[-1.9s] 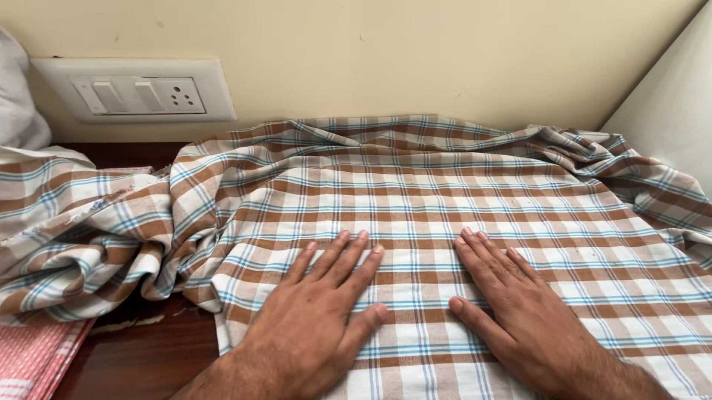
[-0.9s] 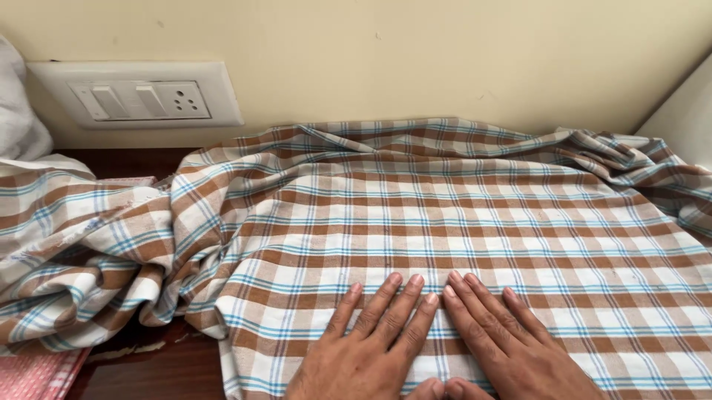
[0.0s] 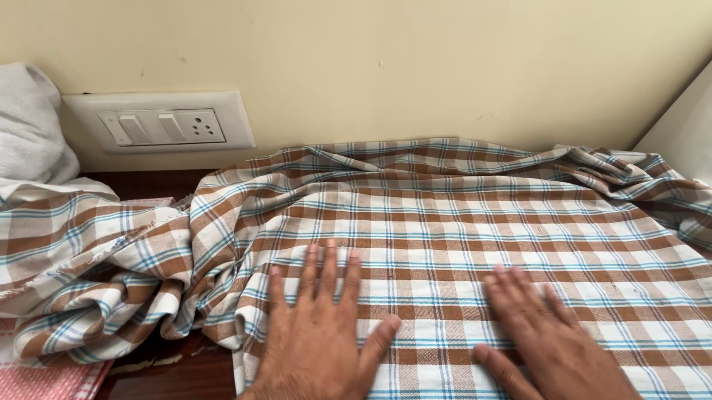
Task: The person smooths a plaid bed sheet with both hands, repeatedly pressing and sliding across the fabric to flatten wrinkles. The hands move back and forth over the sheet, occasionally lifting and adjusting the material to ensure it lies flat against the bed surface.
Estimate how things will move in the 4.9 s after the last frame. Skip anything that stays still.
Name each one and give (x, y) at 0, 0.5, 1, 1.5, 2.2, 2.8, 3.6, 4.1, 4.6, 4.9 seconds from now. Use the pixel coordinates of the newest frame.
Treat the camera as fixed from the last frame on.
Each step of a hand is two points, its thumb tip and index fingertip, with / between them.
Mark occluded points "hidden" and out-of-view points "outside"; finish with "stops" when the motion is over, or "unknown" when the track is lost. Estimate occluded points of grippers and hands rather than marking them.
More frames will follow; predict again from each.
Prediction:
brown, white and blue plaid sheet: (406, 272) (404, 271) (403, 274) (413, 262) (421, 275) (416, 267) (405, 254) (409, 260) (406, 262) (404, 267)
left hand: (393, 320)/(356, 255) (429, 390)/(421, 308) (416, 370)/(417, 316) (396, 334)/(369, 258) (419, 359)/(385, 262) (415, 246)/(409, 210) (439, 257)/(424, 216) (394, 235)/(376, 196) (386, 232)/(368, 191) (380, 247)/(365, 206)
right hand: (480, 347)/(495, 279) (479, 377)/(484, 296) (517, 327)/(526, 271) (549, 326)/(608, 266) unknown

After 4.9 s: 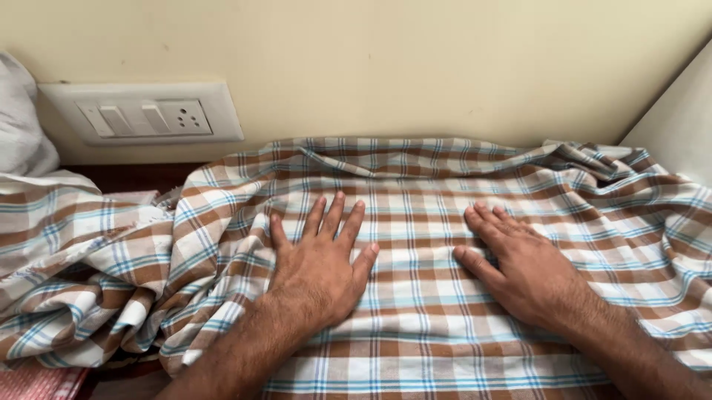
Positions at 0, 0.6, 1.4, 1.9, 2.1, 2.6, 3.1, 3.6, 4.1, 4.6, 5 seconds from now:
brown, white and blue plaid sheet: (396, 267) (405, 301) (395, 293) (391, 285) (400, 272) (396, 260) (398, 259) (387, 259) (385, 266) (383, 269) (382, 275)
left hand: (371, 248)/(355, 206) (392, 355)/(351, 284) (360, 376)/(361, 330) (360, 228)/(360, 218) (330, 185)/(312, 152) (303, 203)/(259, 170) (385, 236)/(375, 193) (368, 231)/(349, 181) (362, 231)/(346, 193) (363, 243)/(342, 198) (365, 270)/(339, 219)
right hand: (464, 252)/(472, 209) (488, 331)/(506, 289) (519, 302)/(555, 324) (443, 228)/(444, 210) (474, 212)/(467, 181) (495, 191)/(502, 161) (432, 226)/(431, 183) (439, 223)/(448, 181) (456, 223)/(458, 180) (457, 227)/(464, 183) (456, 246)/(466, 194)

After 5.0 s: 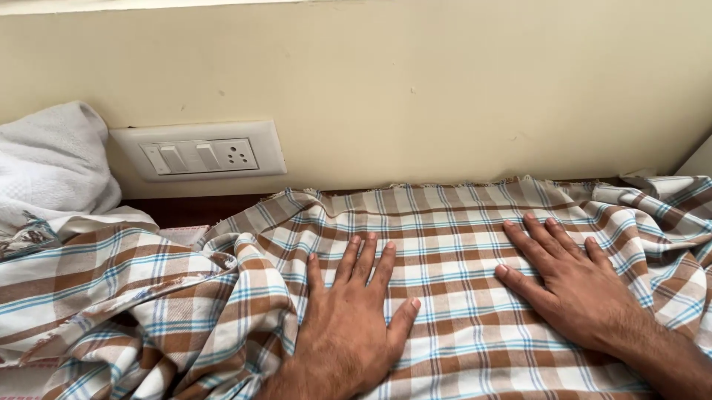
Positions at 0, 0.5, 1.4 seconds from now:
left hand: (414, 301)/(384, 248) (369, 274)/(336, 233) (371, 253)/(355, 214)
right hand: (504, 277)/(511, 223) (532, 247)/(544, 214) (485, 274)/(471, 228)

